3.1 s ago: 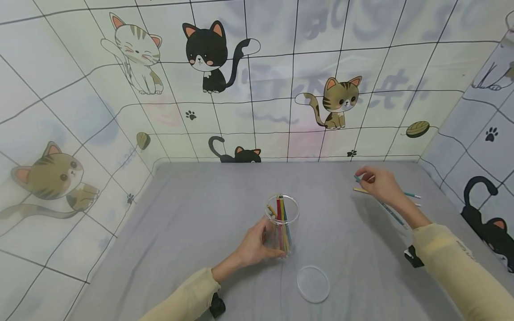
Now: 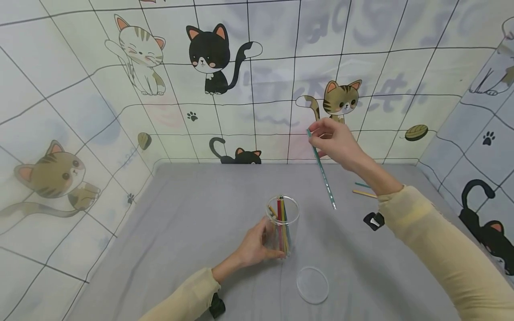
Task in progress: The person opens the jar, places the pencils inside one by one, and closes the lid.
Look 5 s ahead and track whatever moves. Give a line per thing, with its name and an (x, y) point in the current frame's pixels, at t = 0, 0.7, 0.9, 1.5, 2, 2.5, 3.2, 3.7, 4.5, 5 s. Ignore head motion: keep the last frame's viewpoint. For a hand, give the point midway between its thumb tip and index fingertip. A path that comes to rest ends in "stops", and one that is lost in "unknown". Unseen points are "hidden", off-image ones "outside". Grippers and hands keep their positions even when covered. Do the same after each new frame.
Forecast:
teal pencil with silver lettering: (322, 170) (300, 164) (292, 166) (278, 174) (274, 181) (274, 193) (275, 206) (278, 223) stops
right hand: (313, 136) (294, 126) (288, 126) (276, 137) (273, 146) (273, 158) (274, 169) (278, 173) (276, 193) (279, 186)

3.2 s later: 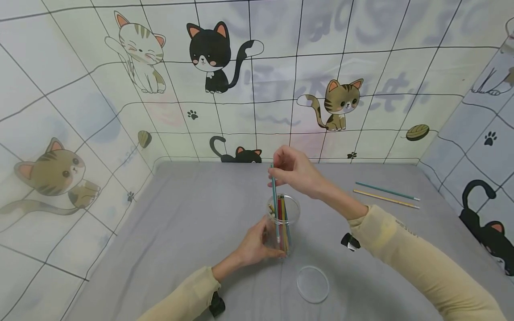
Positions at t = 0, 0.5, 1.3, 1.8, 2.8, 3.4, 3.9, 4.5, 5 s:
teal pencil with silver lettering: (275, 205) (278, 223) stops
right hand: (274, 169) (278, 172) (276, 193) (279, 185) (318, 174) (338, 174) (353, 176) (360, 181) (367, 184)

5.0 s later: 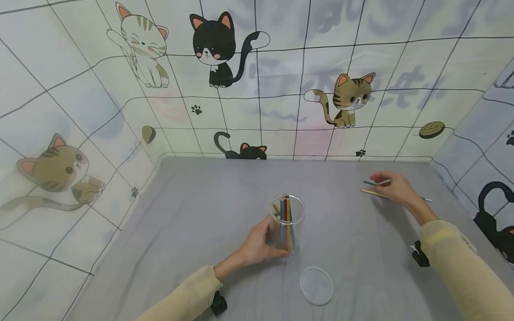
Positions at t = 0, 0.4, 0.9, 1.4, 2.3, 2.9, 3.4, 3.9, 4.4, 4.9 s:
yellow pencil: (395, 199) (395, 199) (395, 199) (395, 199) (395, 197) (387, 190) (374, 186) (354, 177) (334, 171) (311, 167)
right hand: (376, 184) (376, 187) (372, 187) (373, 189) (373, 184) (364, 174) (355, 165) (337, 154) (319, 145) (299, 137)

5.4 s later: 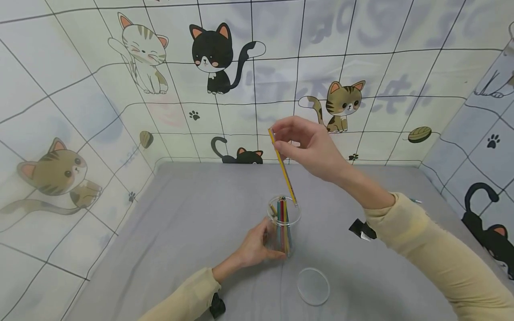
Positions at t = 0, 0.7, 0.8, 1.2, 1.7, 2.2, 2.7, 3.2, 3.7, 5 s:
yellow pencil: (284, 169) (281, 184) (282, 189) (284, 199) (287, 221) stops
right hand: (277, 141) (278, 163) (279, 169) (277, 177) (287, 162) (316, 155) (333, 155) (351, 156) (361, 161) (369, 176)

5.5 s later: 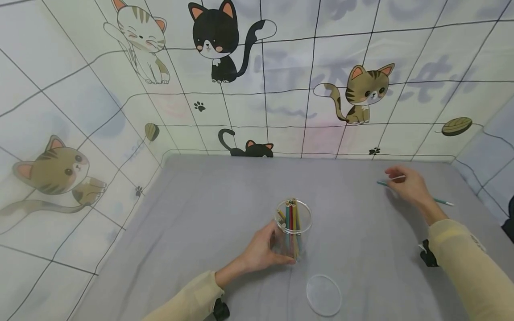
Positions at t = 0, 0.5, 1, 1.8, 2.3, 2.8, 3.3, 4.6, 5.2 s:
teal pencil with white eraser: (414, 193) (414, 193) (414, 193) (402, 188) (399, 184) (387, 179) (360, 172) (296, 188) (289, 195)
right hand: (391, 178) (391, 181) (392, 185) (383, 167) (384, 160) (376, 151) (356, 133) (307, 151) (298, 167)

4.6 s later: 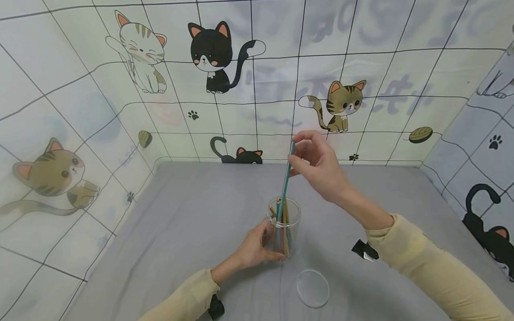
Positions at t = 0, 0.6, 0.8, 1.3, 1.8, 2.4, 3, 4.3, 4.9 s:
teal pencil with white eraser: (285, 185) (279, 193) (279, 197) (278, 205) (275, 215) (277, 224) stops
right hand: (295, 151) (287, 165) (287, 169) (282, 182) (277, 189) (293, 175) (310, 183) (317, 255) (311, 290)

